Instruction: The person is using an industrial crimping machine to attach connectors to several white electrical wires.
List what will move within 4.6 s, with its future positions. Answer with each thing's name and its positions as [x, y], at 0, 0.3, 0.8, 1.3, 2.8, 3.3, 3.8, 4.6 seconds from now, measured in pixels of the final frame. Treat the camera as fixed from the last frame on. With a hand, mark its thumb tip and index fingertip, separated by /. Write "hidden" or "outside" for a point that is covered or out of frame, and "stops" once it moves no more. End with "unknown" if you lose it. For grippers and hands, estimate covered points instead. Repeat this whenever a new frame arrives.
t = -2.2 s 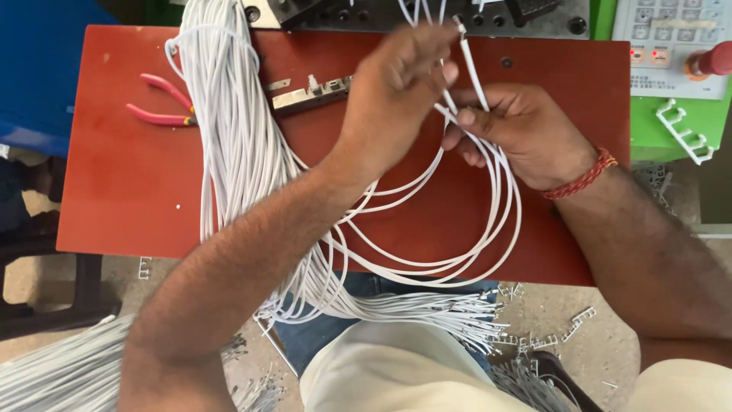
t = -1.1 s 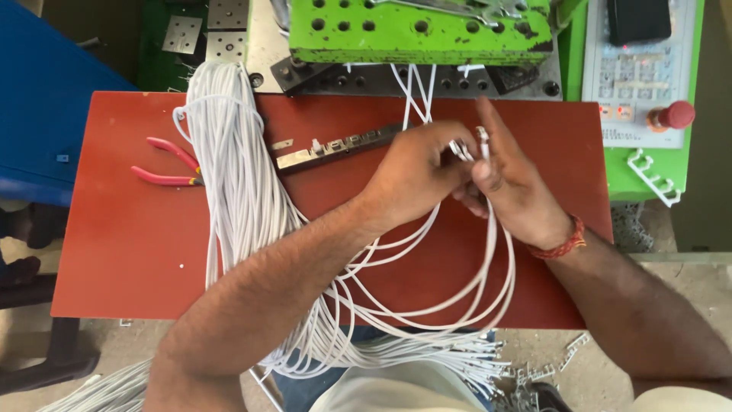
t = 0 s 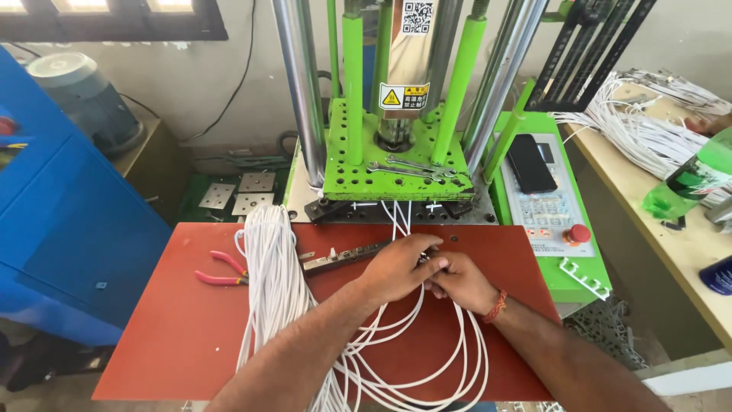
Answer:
bunch of white cables with metal connectors: [471, 349] [471, 354] [467, 345] [468, 342] [467, 332] [467, 334] [467, 342] [477, 344]
left hand: [443, 264]/[437, 242] [441, 266]/[434, 239] [442, 268]/[436, 235] [443, 270]/[436, 237] [443, 271]/[439, 240] [443, 272]/[439, 242] [442, 274]/[437, 245] [448, 272]/[457, 248]
right hand: [429, 269]/[428, 281] [429, 264]/[428, 276] [429, 265]/[427, 275] [429, 265]/[428, 275] [431, 259]/[430, 273] [431, 260]/[430, 274] [431, 267]/[429, 277] [460, 269]/[454, 277]

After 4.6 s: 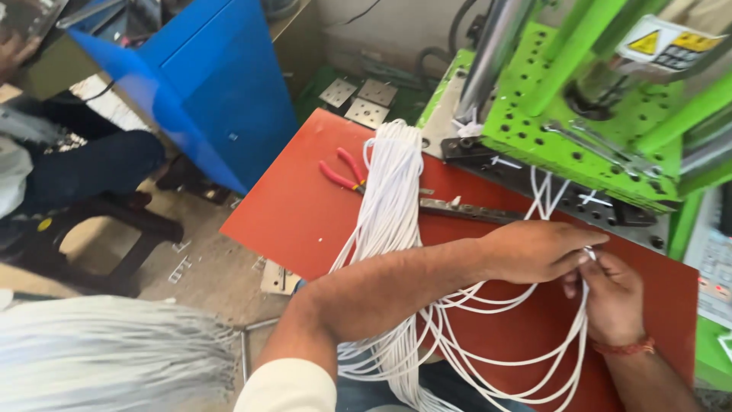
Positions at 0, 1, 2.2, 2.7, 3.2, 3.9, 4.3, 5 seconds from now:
bunch of white cables with metal connectors: [572, 343] [565, 353] hidden hidden [550, 361] [537, 360] [538, 356] [530, 367]
left hand: [580, 259]/[603, 237] [565, 271]/[595, 245] [587, 274]/[590, 271] [591, 277]/[588, 293] [579, 279]/[597, 256] [541, 277]/[573, 252] [540, 273]/[567, 252] [540, 280]/[563, 259]

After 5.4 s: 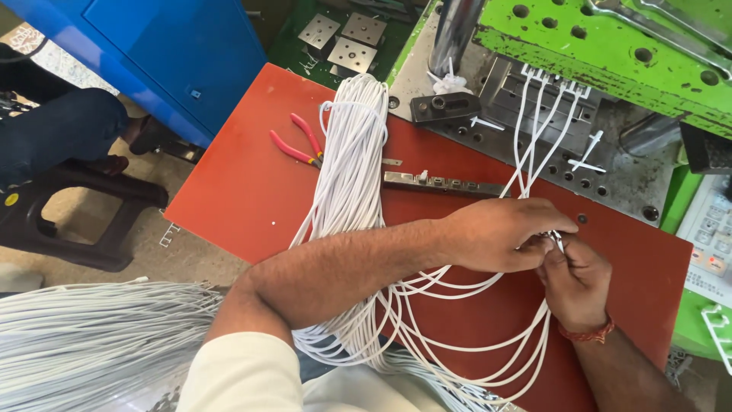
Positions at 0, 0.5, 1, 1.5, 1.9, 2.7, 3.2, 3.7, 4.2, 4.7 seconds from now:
bunch of white cables with metal connectors: [530, 343] [528, 339] [530, 338] [539, 333] [544, 321] [547, 334] [546, 336] [545, 342] [543, 334] [543, 322]
slotted metal jig bar: [446, 184] [446, 184] [446, 184] [446, 184] [460, 180] [482, 167] [548, 189] [564, 201] [561, 196] [554, 198]
left hand: [544, 252]/[572, 228] [543, 252]/[572, 227] [543, 252]/[572, 227] [552, 230]/[582, 187] [431, 192]/[418, 169] [462, 172]/[464, 165] [489, 194]/[485, 174] [506, 224]/[508, 192] [497, 212]/[510, 197] [497, 204]/[505, 197]
right hand: [551, 245]/[536, 251] [550, 247]/[535, 254] [550, 246]/[536, 253] [553, 231]/[543, 242] [562, 216]/[562, 211] [576, 215]/[572, 212] [568, 215]/[575, 212] [560, 226]/[575, 223] [551, 225]/[563, 221] [551, 225]/[562, 220]

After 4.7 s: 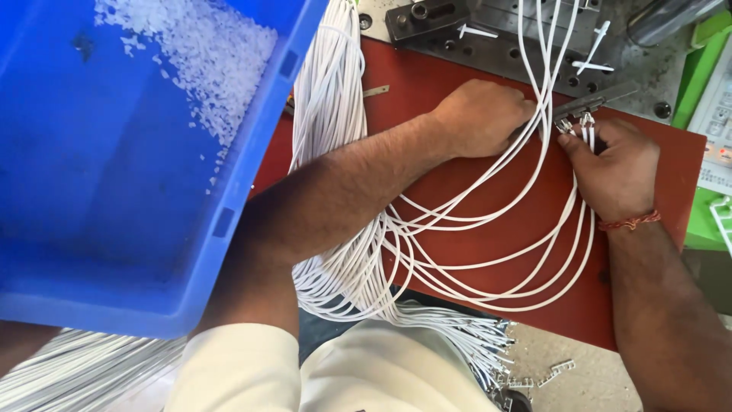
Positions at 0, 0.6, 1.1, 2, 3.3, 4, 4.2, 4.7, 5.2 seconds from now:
bunch of white cables with metal connectors: [563, 243] [570, 256] [569, 255] [579, 255] [564, 256] stops
left hand: [507, 126]/[515, 117] [508, 136]/[520, 113] [511, 136]/[519, 114] [511, 139]/[521, 116] [500, 142]/[508, 120] [514, 137]/[507, 123] [512, 138]/[506, 121] [504, 144]/[505, 123] [507, 144]/[510, 125]
right hand: [567, 140]/[579, 134] [569, 138]/[581, 133] [568, 135]/[580, 133] [587, 152]/[614, 140] [559, 135]/[576, 120] [587, 132]/[592, 127] [583, 132]/[588, 126] [585, 128]/[590, 125] [597, 130]/[608, 119]

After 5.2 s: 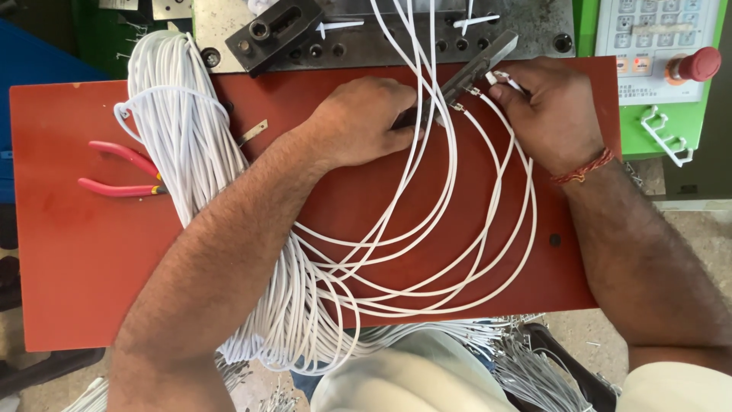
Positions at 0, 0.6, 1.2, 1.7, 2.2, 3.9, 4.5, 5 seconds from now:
bunch of white cables with metal connectors: [503, 235] [505, 237] [481, 227] stops
bunch of white cables with metal connectors: [426, 189] [426, 189] [426, 189] [410, 152] [423, 138] [403, 177] [396, 233] [246, 335]
slotted metal jig bar: hidden hidden hidden hidden hidden outside [374, 37] [321, 163]
left hand: [412, 136]/[408, 114] [409, 140]/[406, 113] [397, 87]/[410, 60] [406, 90]/[427, 60] [403, 87]/[427, 62] [429, 65]/outside [407, 243]/[422, 251] [171, 375]/[197, 374]
right hand: [495, 88]/[502, 74] [493, 85]/[499, 75] [542, 50]/[548, 55] outside outside outside [449, 40]/[437, 19] [368, 143]/[374, 110]

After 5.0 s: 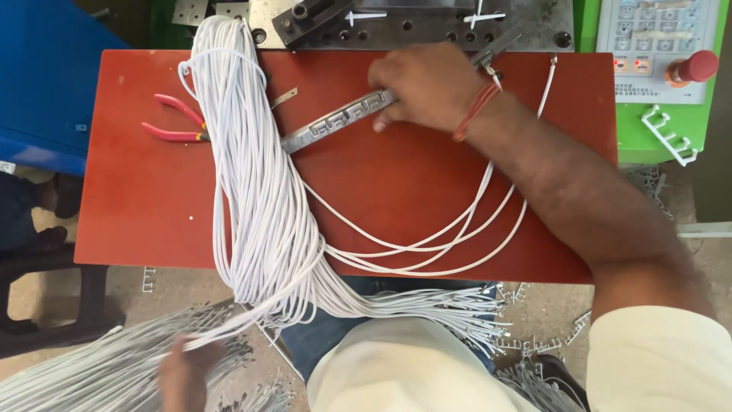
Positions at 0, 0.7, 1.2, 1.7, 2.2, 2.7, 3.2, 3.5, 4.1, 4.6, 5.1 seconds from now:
bunch of white cables with metal connectors: [480, 217] [487, 191] [495, 188] [487, 201] [485, 201] [484, 217] [491, 210] [493, 212] [495, 211] [496, 208] [485, 203]
slotted metal jig bar: [486, 53] [445, 67] [432, 46] [442, 53] [458, 70] [466, 63] [461, 64] stops
slotted metal jig bar: [341, 119] [320, 114] stops
left hand: [179, 339]/[203, 343] [411, 181]/[409, 164] [494, 124]/[497, 128] [472, 102]/[463, 86] [440, 89]/[430, 71] [432, 86]/[417, 68] [432, 85]/[414, 85] [431, 84]/[413, 87] [429, 82]/[411, 81] [427, 88]/[412, 82] [428, 91]/[413, 83]
right hand: [384, 117]/[391, 87] [451, 75]/[446, 59] [440, 57]/[444, 37] [449, 59]/[449, 42] [481, 76]/[488, 57] [482, 129]/[490, 118] [506, 111]/[513, 100] [503, 112]/[508, 103] [498, 112]/[507, 101] [490, 111]/[500, 104] [499, 85]/[504, 78]

